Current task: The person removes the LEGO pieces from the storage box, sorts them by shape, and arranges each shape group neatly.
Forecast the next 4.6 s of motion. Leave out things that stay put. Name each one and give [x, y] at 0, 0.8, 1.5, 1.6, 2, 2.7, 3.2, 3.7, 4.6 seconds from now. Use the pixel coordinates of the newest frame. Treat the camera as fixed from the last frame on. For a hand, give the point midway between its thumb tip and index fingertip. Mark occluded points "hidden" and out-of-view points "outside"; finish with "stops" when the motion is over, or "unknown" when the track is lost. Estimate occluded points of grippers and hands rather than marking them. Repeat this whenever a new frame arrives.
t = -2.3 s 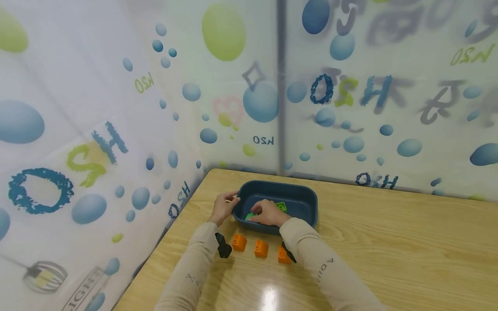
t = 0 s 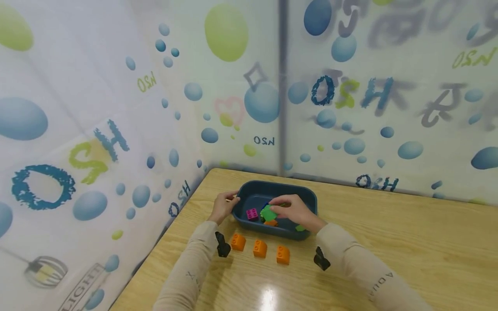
green curved LEGO brick: [268, 213] [284, 223] [299, 239] [299, 242] [308, 256] [308, 258] stops
right hand: [266, 207] [280, 217] [294, 239] [295, 241] [300, 254] [298, 258] [299, 259] [302, 261] [303, 255]

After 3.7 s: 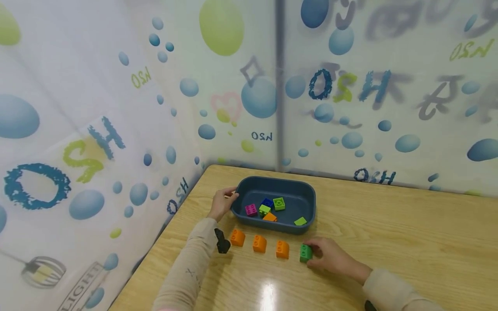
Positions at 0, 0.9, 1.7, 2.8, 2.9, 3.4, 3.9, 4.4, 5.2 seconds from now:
right hand: [301, 255] [302, 249] [279, 211] [282, 206] [282, 204] [278, 203] [270, 208] [267, 217] [268, 216]

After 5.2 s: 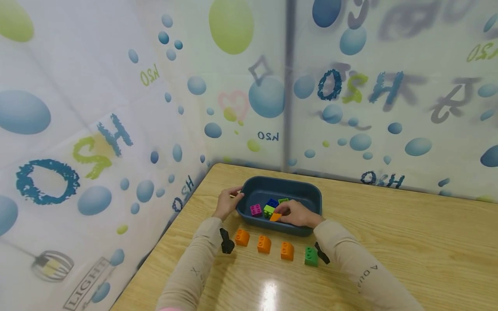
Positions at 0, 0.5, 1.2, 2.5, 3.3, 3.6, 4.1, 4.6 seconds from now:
orange curved LEGO brick: [275, 217] [278, 216] [277, 217] [287, 210] [319, 230] [330, 243] [339, 262] [339, 264]
right hand: [273, 216] [274, 216] [273, 217] [281, 206] [314, 226] [324, 239] [330, 259] [329, 263]

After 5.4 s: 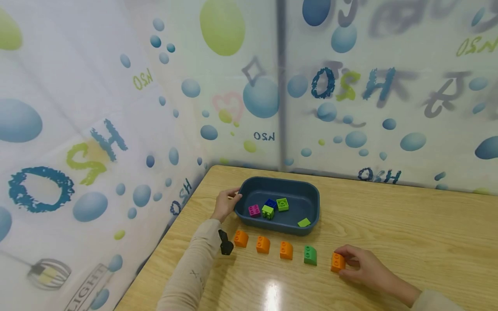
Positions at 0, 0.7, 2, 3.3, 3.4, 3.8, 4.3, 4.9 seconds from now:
right hand: [331, 264] [332, 263] [289, 213] [259, 210] [259, 210] [263, 212] stops

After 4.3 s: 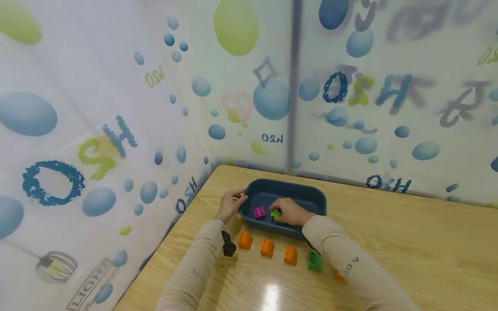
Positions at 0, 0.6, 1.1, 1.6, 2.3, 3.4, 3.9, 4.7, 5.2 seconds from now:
lime green square LEGO brick: [275, 215] [277, 216] [276, 209] [270, 215] [248, 257] [238, 274] [238, 272] [238, 264] [238, 263]
right hand: [268, 216] [270, 218] [269, 210] [263, 215] [240, 259] [231, 276] [231, 273] [233, 266] [233, 265]

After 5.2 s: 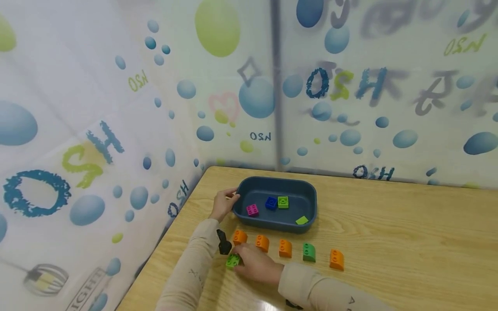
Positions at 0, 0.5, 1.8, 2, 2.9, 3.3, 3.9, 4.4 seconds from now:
lime green square LEGO brick: [283, 202] [283, 202] [283, 202] [282, 203] [283, 203] [283, 203] [279, 201] [268, 229]
right hand: [228, 263] [237, 252] [277, 195] [277, 198] [278, 203] [277, 203] [273, 201] [262, 229]

